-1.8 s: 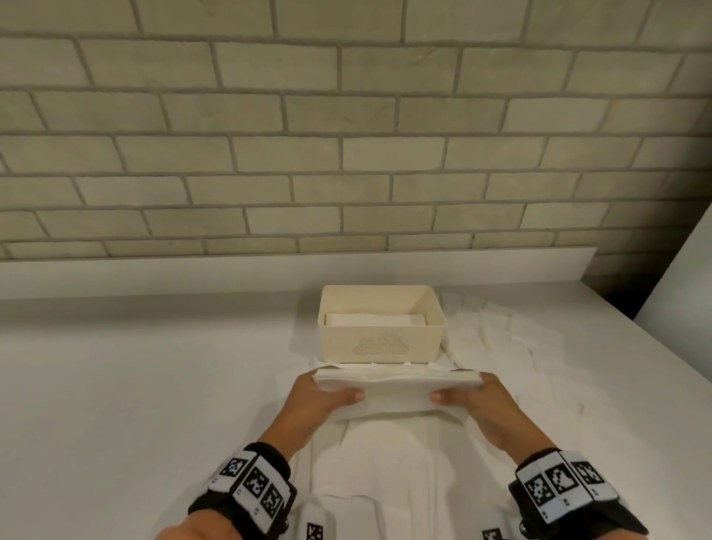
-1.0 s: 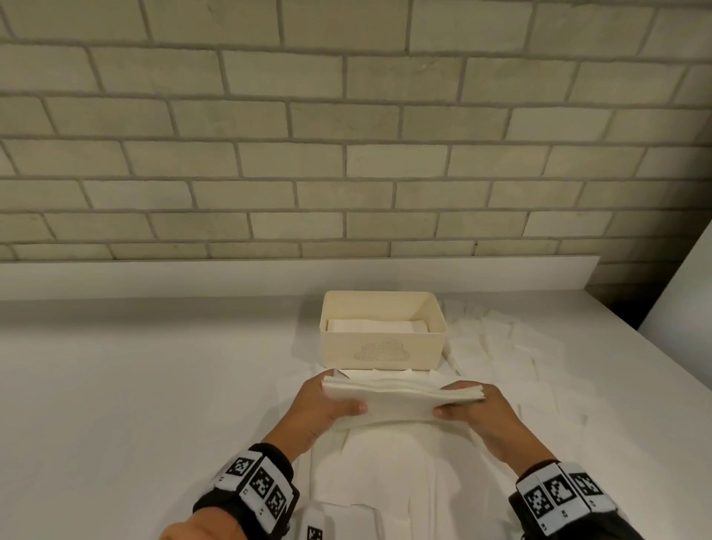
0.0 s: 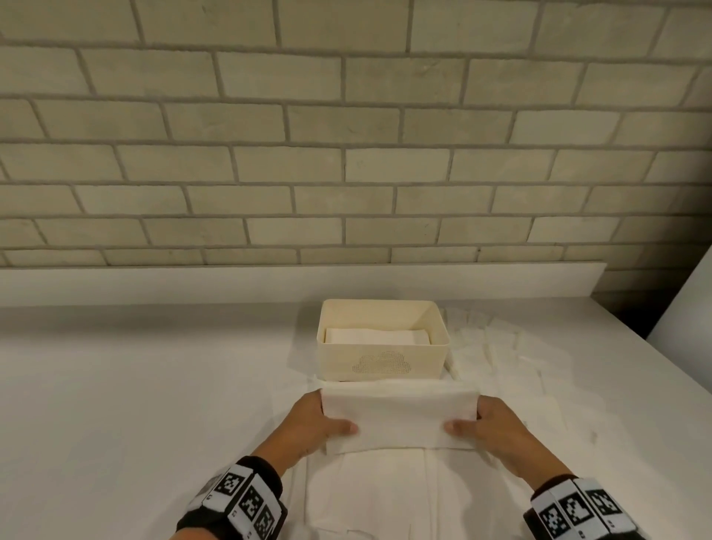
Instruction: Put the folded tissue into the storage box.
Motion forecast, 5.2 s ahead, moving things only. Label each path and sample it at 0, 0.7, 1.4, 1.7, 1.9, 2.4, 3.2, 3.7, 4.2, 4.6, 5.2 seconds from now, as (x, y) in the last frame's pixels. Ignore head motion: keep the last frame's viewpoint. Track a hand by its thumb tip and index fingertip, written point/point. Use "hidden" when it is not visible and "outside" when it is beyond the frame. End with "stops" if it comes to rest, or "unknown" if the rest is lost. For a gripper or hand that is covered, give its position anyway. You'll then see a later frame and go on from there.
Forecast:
stack of folded white tissues: (399, 415) (380, 321) (383, 323) (377, 340) stops
stack of folded white tissues: hidden hidden hidden (356, 451) (356, 451) (356, 451) (362, 458) (339, 456) (330, 427) (341, 409) (327, 407)
left hand: (360, 429)/(354, 397) (332, 319)/(335, 311) (347, 323)/(348, 325) (314, 347)/(304, 353) (286, 401)/(265, 412) (341, 402)/(294, 418) (327, 420)/(285, 403) (308, 440)/(307, 430) (328, 405)/(330, 386) (341, 386)/(345, 377) (313, 359)/(316, 349)
right hand: (443, 428)/(444, 406) (421, 321)/(419, 329) (416, 324)/(417, 319) (416, 392)/(423, 393) (402, 448)/(414, 426) (375, 468)/(385, 436) (393, 440)/(412, 414) (361, 434)/(368, 427) (340, 393)/(357, 399) (329, 407)/(342, 365) (335, 461)/(344, 426)

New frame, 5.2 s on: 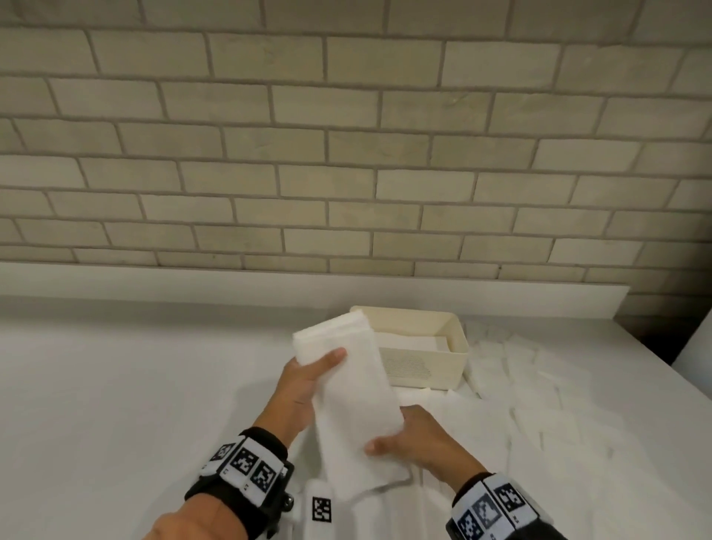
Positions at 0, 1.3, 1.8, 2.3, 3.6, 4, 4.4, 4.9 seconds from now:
stack of folded white tissues: (352, 403) (400, 428) (405, 441) (390, 437) (390, 435) (411, 391) (421, 413) (407, 393)
left hand: (345, 353)/(346, 346) (370, 406)/(367, 395) (371, 420)/(366, 420) (358, 422)/(354, 437) (362, 420)/(354, 410) (369, 391)/(370, 380) (396, 413)/(387, 397) (403, 395)/(397, 359)
right hand: (361, 447)/(368, 420) (434, 438)/(436, 410) (452, 435)/(463, 407) (432, 405)/(437, 388) (425, 416)/(437, 400) (441, 405)/(445, 387) (449, 427)/(452, 411) (424, 379)/(428, 373)

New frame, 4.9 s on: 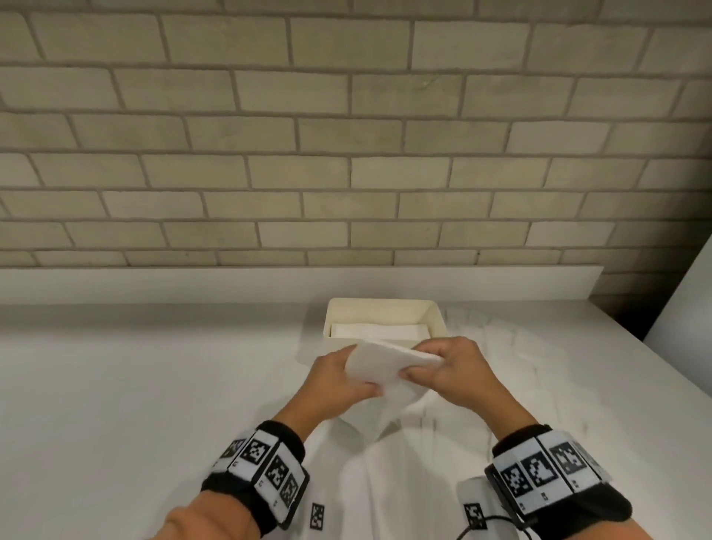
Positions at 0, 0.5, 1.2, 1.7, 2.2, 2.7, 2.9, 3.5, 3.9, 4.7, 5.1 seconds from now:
stack of folded white tissues: (384, 384) (404, 393) (405, 412) (406, 412) (404, 391) (384, 314) (385, 325) (381, 330) stops
stack of folded white tissues: hidden hidden hidden hidden hidden hidden hidden hidden (423, 476) (438, 513) (445, 494)
left hand: (381, 386)/(375, 350) (362, 400)/(359, 381) (374, 421)/(365, 397) (375, 419)/(366, 397) (373, 399)/(365, 385) (337, 315)/(329, 302) (341, 314)/(345, 315) (349, 316)/(350, 317) (396, 412)/(371, 423) (445, 492)/(421, 462) (442, 493)/(430, 487)
right hand: (401, 369)/(404, 362) (450, 396)/(456, 390) (439, 427)/(438, 403) (441, 423)/(446, 405) (435, 400)/(448, 383) (429, 315)/(429, 301) (423, 318)/(418, 319) (420, 315)/(422, 316) (514, 437)/(518, 430) (442, 495)/(465, 466) (440, 505)/(445, 498)

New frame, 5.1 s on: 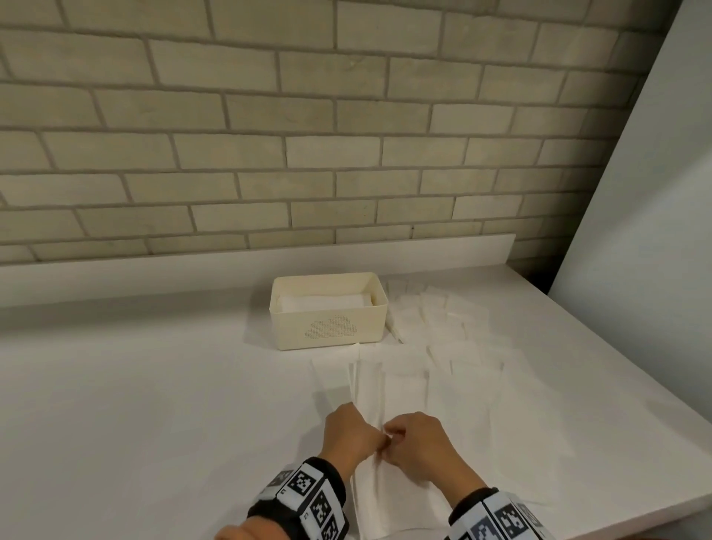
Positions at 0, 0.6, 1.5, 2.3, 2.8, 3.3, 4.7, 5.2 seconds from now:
stack of folded white tissues: (389, 434) (370, 390) (375, 377) (364, 383) (375, 392) (373, 384) (347, 362) (360, 378)
left hand: (387, 434)/(376, 429) (366, 378)/(352, 359) (383, 333)/(378, 328) (330, 400)/(321, 372) (341, 395)/(330, 368) (342, 386)/(333, 367) (339, 343)/(330, 327) (333, 383)/(324, 364)
right hand: (386, 443)/(391, 438) (398, 375)/(429, 356) (390, 334)/(391, 335) (403, 373)/(406, 350) (411, 401)/(414, 370) (407, 390)/(410, 372) (380, 390)/(390, 382) (388, 385)/(390, 363)

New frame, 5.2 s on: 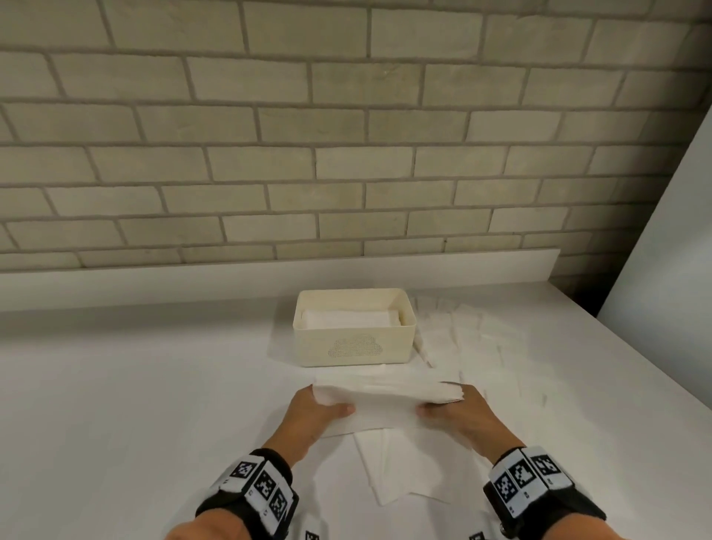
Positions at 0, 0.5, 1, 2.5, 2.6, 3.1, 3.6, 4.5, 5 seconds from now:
stack of folded white tissues: (385, 405) (379, 396) (383, 398) (350, 288) (350, 290) (352, 304) (351, 304) stops
stack of folded white tissues: (405, 464) (405, 464) (405, 464) (405, 464) (405, 464) (405, 464) (405, 464) (405, 464) (410, 438)
left hand: (356, 409)/(347, 386) (352, 402)/(341, 377) (359, 406)/(343, 379) (322, 302)/(303, 291) (317, 302)/(295, 289) (315, 309)/(316, 311) (314, 320)/(310, 326) (354, 341)/(342, 349) (398, 407)/(345, 400)
right hand: (415, 415)/(418, 391) (416, 410)/(420, 389) (419, 419)/(422, 396) (401, 286)/(409, 257) (397, 293)/(399, 262) (395, 309)/(393, 310) (388, 310)/(389, 310) (433, 321)/(430, 315) (424, 421)/(430, 414)

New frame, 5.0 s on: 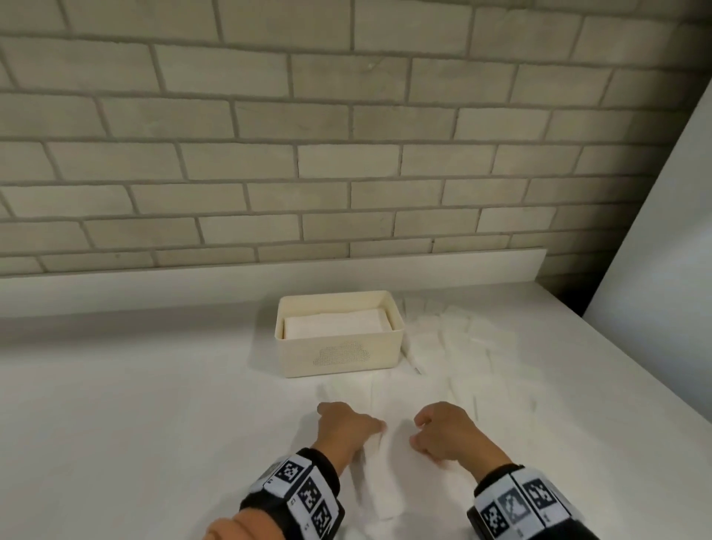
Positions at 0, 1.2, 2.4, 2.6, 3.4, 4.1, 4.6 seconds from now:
stack of folded white tissues: (398, 451) (376, 396) (348, 307) (343, 293) (345, 316) (347, 318) (346, 286)
left hand: (386, 419)/(331, 411) (351, 354)/(355, 344) (313, 319)/(299, 299) (311, 301)/(290, 277) (316, 298)/(293, 274) (319, 307)/(311, 286) (340, 282)/(337, 272)
right hand: (413, 433)/(420, 425) (381, 366)/(380, 358) (386, 300)/(392, 287) (376, 283)/(380, 267) (368, 304)/(367, 286) (372, 312)/(371, 288) (354, 272)/(356, 240)

